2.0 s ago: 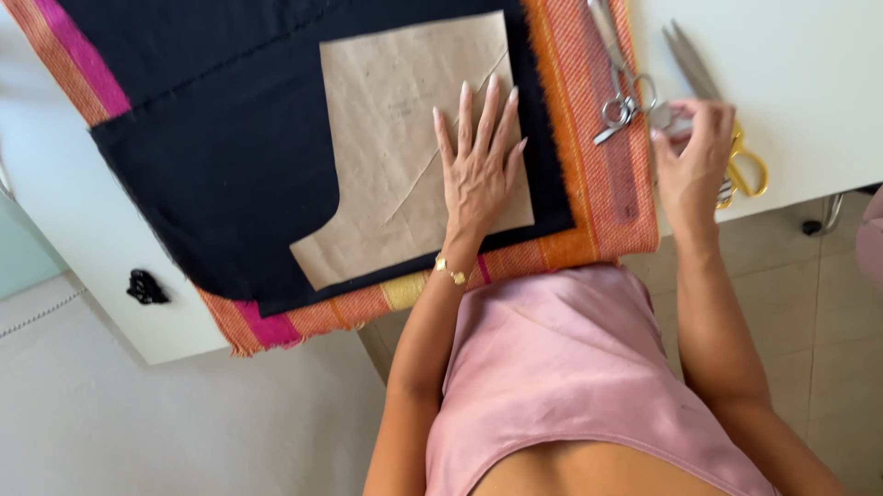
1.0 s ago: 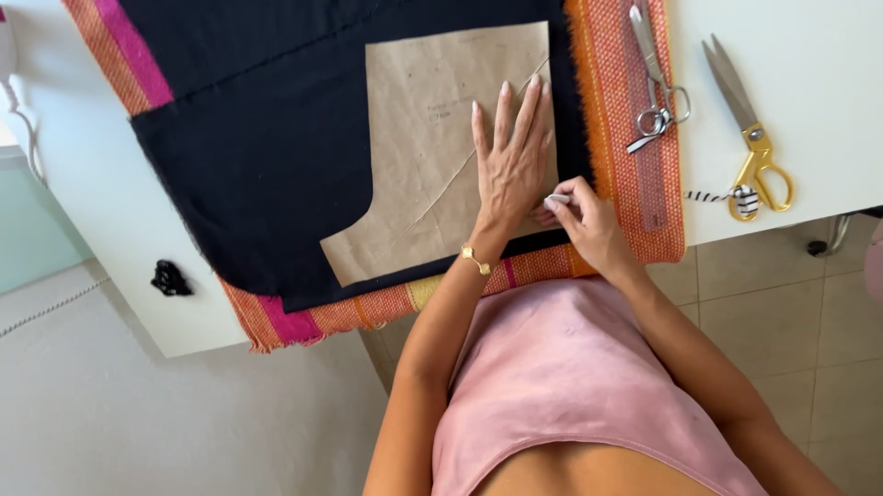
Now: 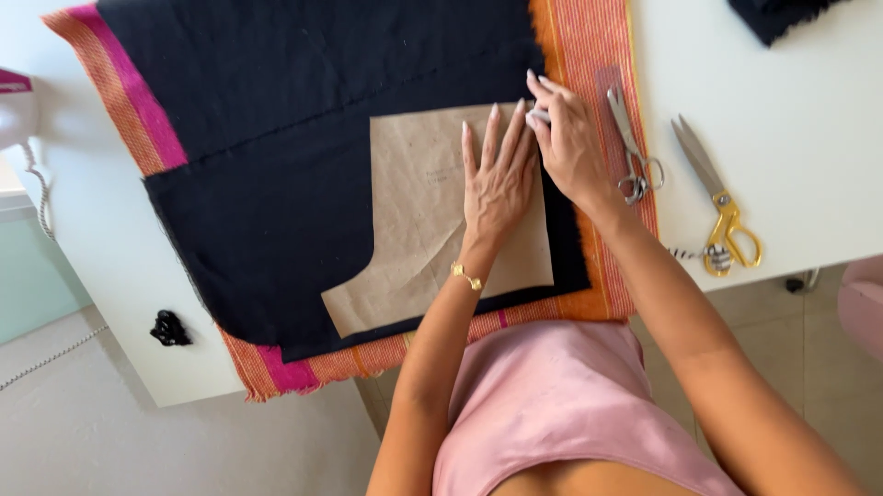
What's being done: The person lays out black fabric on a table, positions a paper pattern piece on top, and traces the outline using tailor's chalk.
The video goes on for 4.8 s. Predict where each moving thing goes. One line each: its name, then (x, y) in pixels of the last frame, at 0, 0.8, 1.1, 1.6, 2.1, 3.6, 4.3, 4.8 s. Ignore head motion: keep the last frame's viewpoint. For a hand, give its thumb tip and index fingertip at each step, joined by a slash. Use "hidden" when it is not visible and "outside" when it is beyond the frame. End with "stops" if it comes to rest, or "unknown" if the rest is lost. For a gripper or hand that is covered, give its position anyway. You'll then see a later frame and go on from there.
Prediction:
white tailor's chalk: (539, 114) (535, 94) (540, 111) (524, 181) (519, 190) (515, 194) (384, 115) (381, 115)
left hand: (532, 155)/(536, 116) (535, 152)/(533, 113) (533, 153)/(528, 112) (425, 204)/(398, 179) (359, 306)/(322, 305) (446, 163)/(417, 131) (435, 161)/(405, 129) (432, 158)/(401, 129)
right hand: (530, 114)/(535, 118) (536, 96)/(539, 88) (549, 116)/(553, 109) (522, 179)/(526, 175) (512, 186)/(524, 182) (506, 194)/(516, 186) (387, 117)/(380, 110) (385, 112)/(387, 114)

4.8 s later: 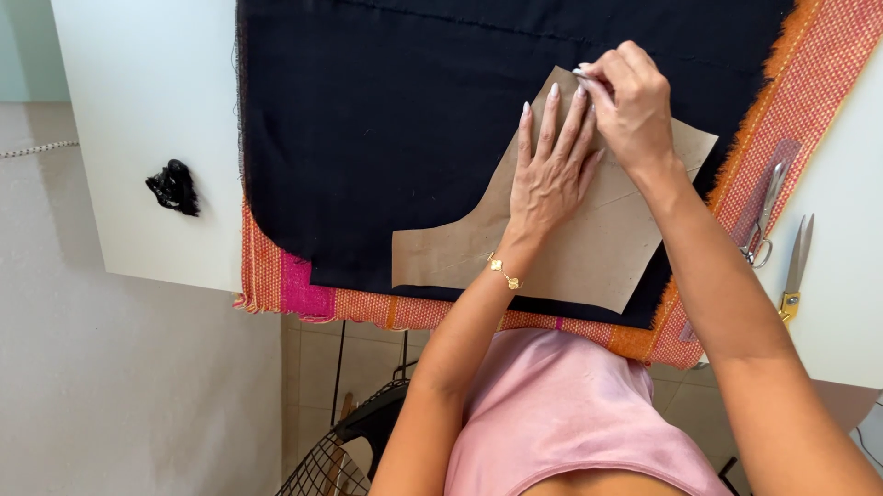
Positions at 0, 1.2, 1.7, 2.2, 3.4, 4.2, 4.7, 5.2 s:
white tailor's chalk: (581, 73) (604, 82) (638, 100) (674, 119) (674, 194) (722, 154) (742, 135) (716, 163)
left hand: (603, 147)/(596, 101) (603, 148)/(600, 102) (605, 148)/(602, 102) (605, 151)/(604, 105) (607, 158)/(611, 112) (680, 196)/(716, 165) stops
right hand: (585, 72)/(591, 77) (612, 83)/(614, 88) (644, 101)/(647, 108) (681, 123)/(682, 126) (671, 196)/(673, 196) (717, 155)/(733, 150) (739, 135)/(748, 133) (709, 165)/(723, 164)

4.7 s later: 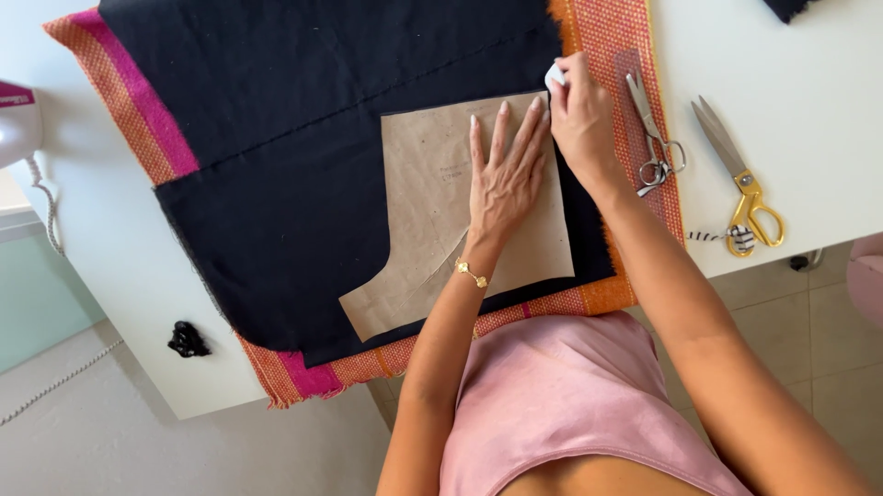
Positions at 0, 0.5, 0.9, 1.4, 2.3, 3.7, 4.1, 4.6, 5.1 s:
white tailor's chalk: (555, 77) (557, 108) (563, 146) (566, 173) (560, 276) (585, 273) (562, 237) (508, 247) (347, 285)
left hand: (542, 154)/(549, 114) (544, 155)/(547, 113) (542, 154)/(545, 113) (554, 162)/(544, 113) (567, 192)/(563, 147) (567, 255)/(562, 208) (559, 253)/(539, 197) (411, 313)/(398, 289) (405, 309)/(395, 287)
right hand: (555, 77)/(556, 73) (555, 112)/(560, 106) (562, 152)/(565, 146) (563, 178)/(568, 174) (558, 278)/(564, 273) (586, 279)/(590, 274) (565, 240)/(572, 227) (510, 246)/(509, 242) (352, 286)/(349, 285)

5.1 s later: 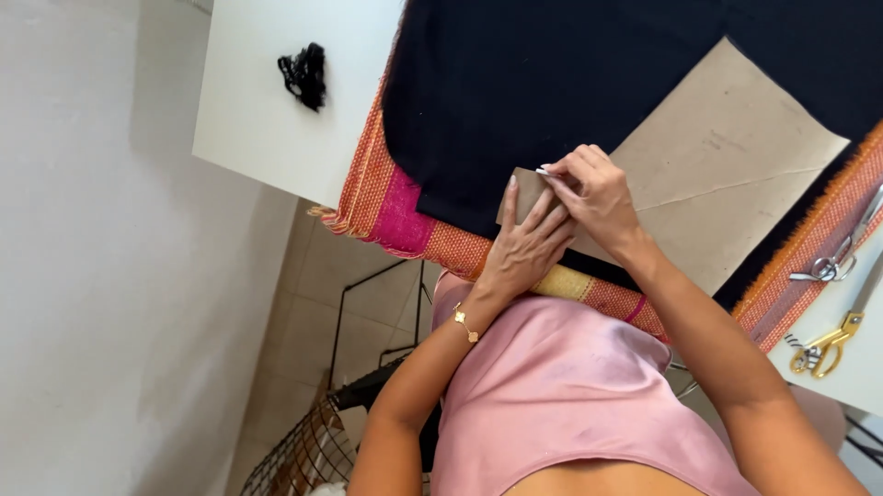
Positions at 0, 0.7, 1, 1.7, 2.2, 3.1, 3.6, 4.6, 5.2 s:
white tailor's chalk: (544, 171) (557, 158) (551, 175) (574, 173) (589, 168) (608, 159) (618, 147) (698, 64) (522, 166)
right hand: (546, 176)/(550, 172) (557, 159)/(558, 152) (555, 178)/(553, 172) (581, 176)/(577, 170) (604, 166)/(596, 163) (618, 155)/(614, 156) (630, 143)/(631, 145) (716, 54)/(707, 55) (531, 166)/(526, 160)

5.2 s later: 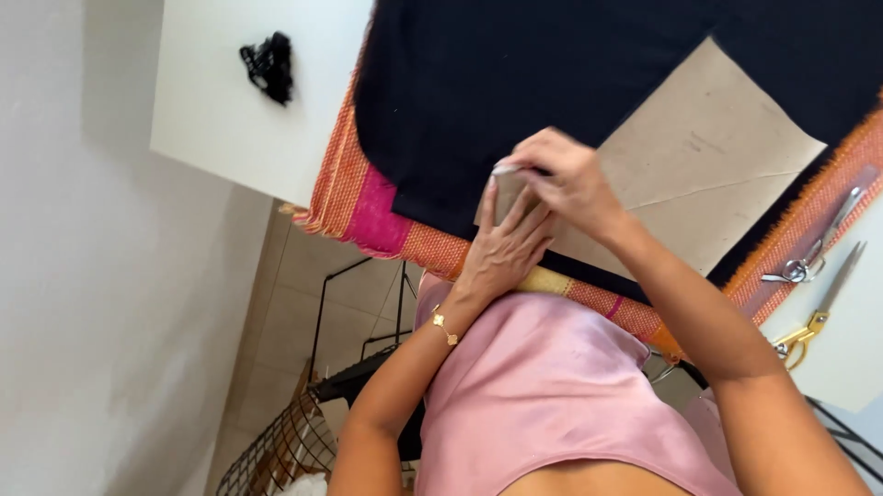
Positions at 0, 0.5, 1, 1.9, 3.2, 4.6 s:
white tailor's chalk: (502, 169) (482, 189) (485, 186) (471, 227) (490, 229) (527, 248)
left hand: (553, 240)/(564, 208) (551, 238)/(564, 204) (551, 238)/(565, 202) (556, 238)/(555, 220) (492, 219)/(516, 207) (496, 224)/(522, 207)
right hand: (512, 170)/(507, 164) (487, 177)/(493, 179) (489, 175)/(497, 175) (469, 219)/(481, 216) (492, 234)/(494, 225) (532, 252)/(535, 252)

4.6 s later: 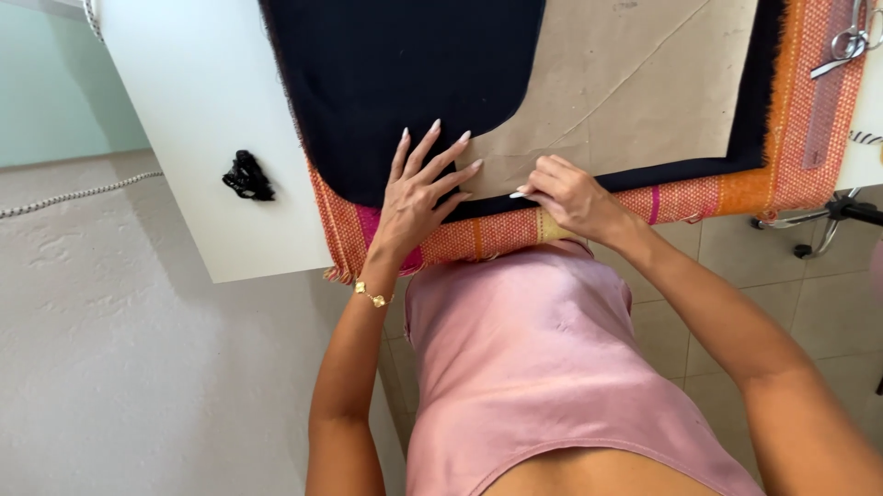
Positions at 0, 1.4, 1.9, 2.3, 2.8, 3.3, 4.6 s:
white tailor's chalk: (519, 194) (617, 172) (655, 165) (645, 169) (649, 169) (775, 124) outside
left hand: (473, 191)/(483, 163) (474, 192)/(486, 162) (478, 192)/(488, 163) (633, 193)/(653, 147) (646, 188)/(672, 151) (650, 190)/(673, 153) (641, 184)/(670, 147)
right hand: (526, 195)/(528, 194) (626, 173)/(628, 172) (663, 166)/(667, 166) (653, 172)/(654, 165) (657, 169)/(659, 168) (775, 131)/(785, 124) outside

